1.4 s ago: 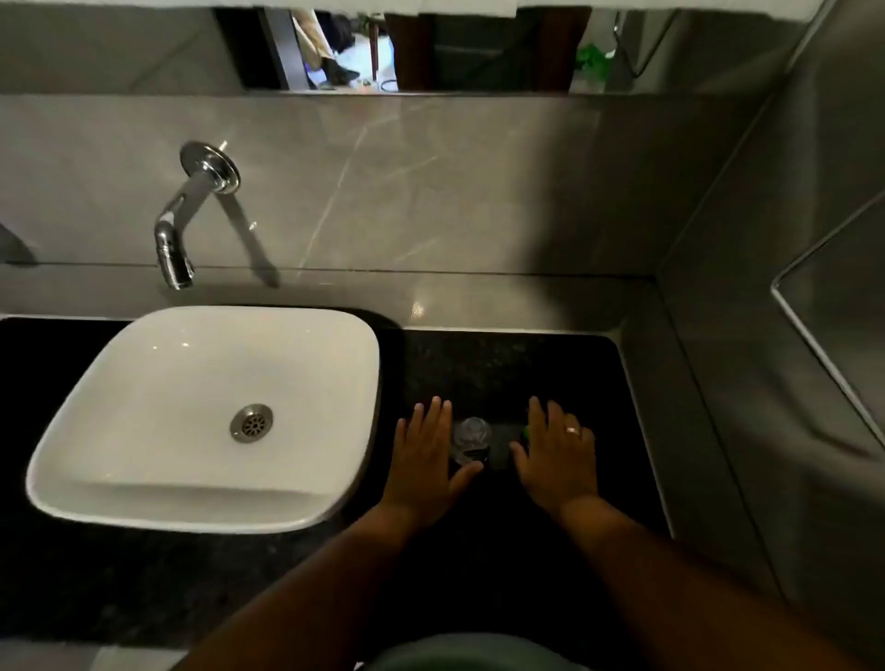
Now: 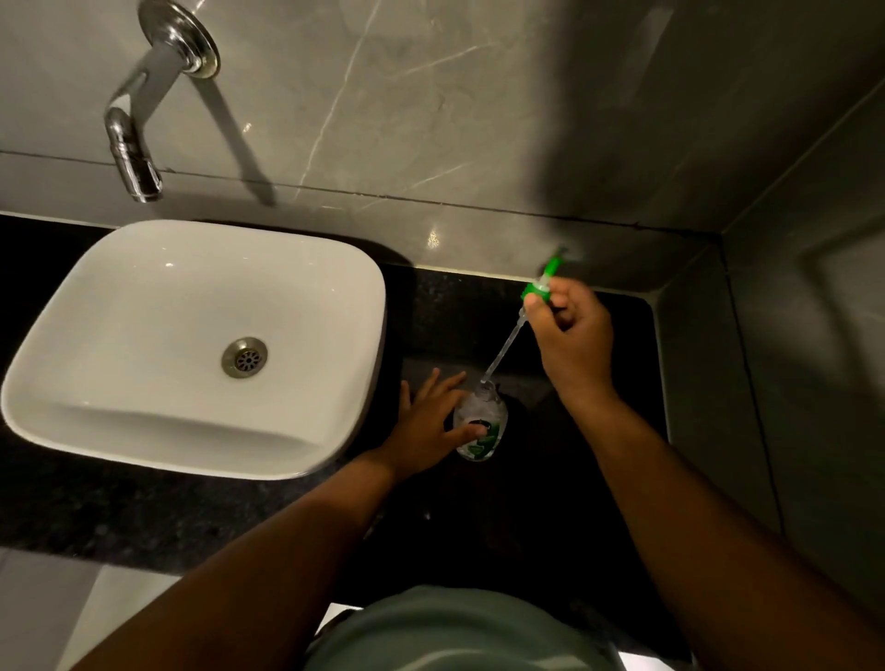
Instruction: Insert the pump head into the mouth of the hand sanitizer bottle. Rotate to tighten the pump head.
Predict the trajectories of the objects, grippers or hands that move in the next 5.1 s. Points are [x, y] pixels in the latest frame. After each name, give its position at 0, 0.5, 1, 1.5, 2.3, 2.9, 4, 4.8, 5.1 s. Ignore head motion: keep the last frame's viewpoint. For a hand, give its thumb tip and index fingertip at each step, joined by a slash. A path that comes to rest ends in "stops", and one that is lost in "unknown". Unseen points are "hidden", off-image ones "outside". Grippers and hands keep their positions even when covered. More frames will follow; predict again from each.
green pump head with dip tube: [539, 288] [493, 361] [494, 376] [490, 375] [492, 390] [483, 384] [483, 383] [465, 386] [482, 392]
right hand: [530, 297]/[538, 286] [484, 376]/[493, 353] [477, 396]/[496, 385] [478, 398]/[492, 363] [464, 403]/[494, 383] [478, 402]/[495, 357] [473, 404]/[499, 349] [472, 403]/[479, 360] [472, 415]/[459, 386]

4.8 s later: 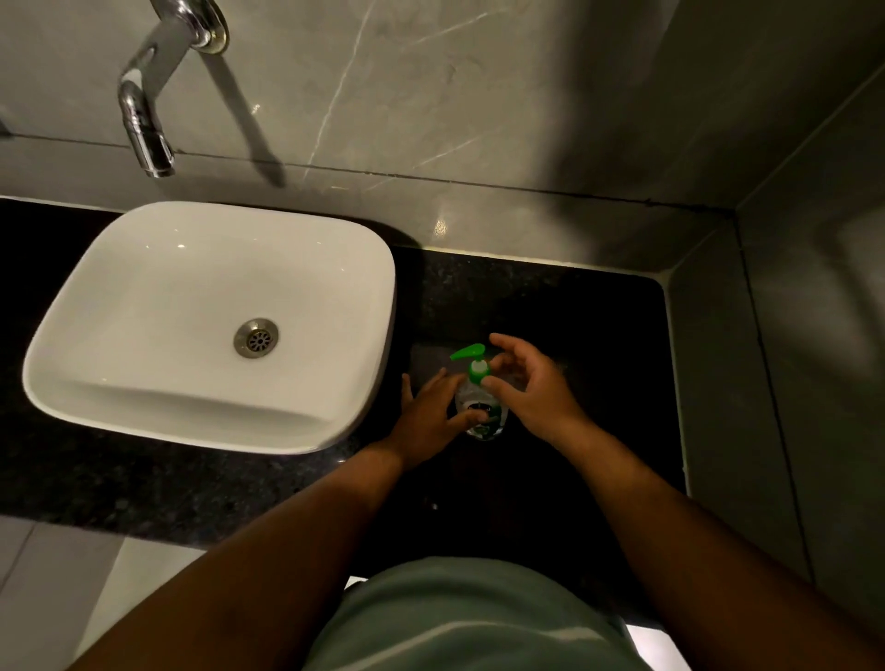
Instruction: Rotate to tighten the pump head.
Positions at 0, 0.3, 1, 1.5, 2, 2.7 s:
green pump head with dip tube: [476, 364] [492, 369] [491, 370] [490, 369] [499, 377] [497, 389]
right hand: [482, 381]/[490, 338] [483, 391]/[470, 363] [477, 387]/[478, 361] [473, 382]/[490, 363] [485, 403]/[502, 348] [512, 378]/[492, 384]

